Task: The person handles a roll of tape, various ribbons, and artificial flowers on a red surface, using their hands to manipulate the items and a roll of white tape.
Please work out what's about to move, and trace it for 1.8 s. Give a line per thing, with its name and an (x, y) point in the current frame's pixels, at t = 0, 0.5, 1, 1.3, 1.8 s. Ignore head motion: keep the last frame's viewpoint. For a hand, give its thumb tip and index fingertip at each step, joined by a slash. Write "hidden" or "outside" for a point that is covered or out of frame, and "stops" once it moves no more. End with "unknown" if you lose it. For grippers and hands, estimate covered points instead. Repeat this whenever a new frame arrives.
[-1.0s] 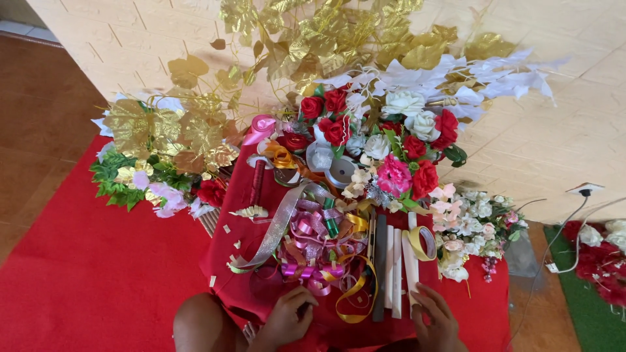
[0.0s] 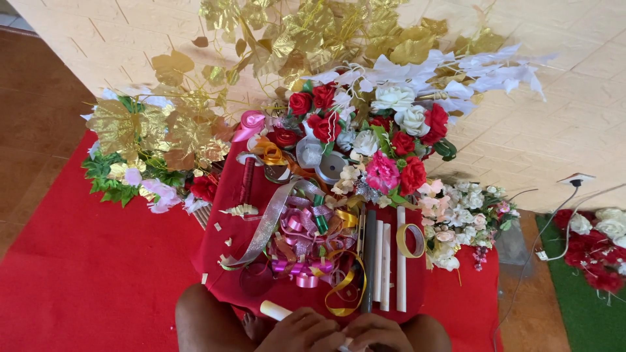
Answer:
white tube with yellowish ends: (308, 328) (280, 313) (278, 324) (292, 323) (293, 325)
yellow satin ribbon strip: (346, 286) (346, 286) (340, 286) (336, 296) (324, 311)
left hand: outside/(343, 334) (293, 296)/(295, 287) (290, 293)/(297, 288) (304, 297)/(311, 290) (305, 300)/(310, 287)
right hand: outside/(352, 346) (340, 256)/(335, 240) (349, 260)/(350, 257) (338, 281)/(343, 281) (323, 289)/(324, 288)

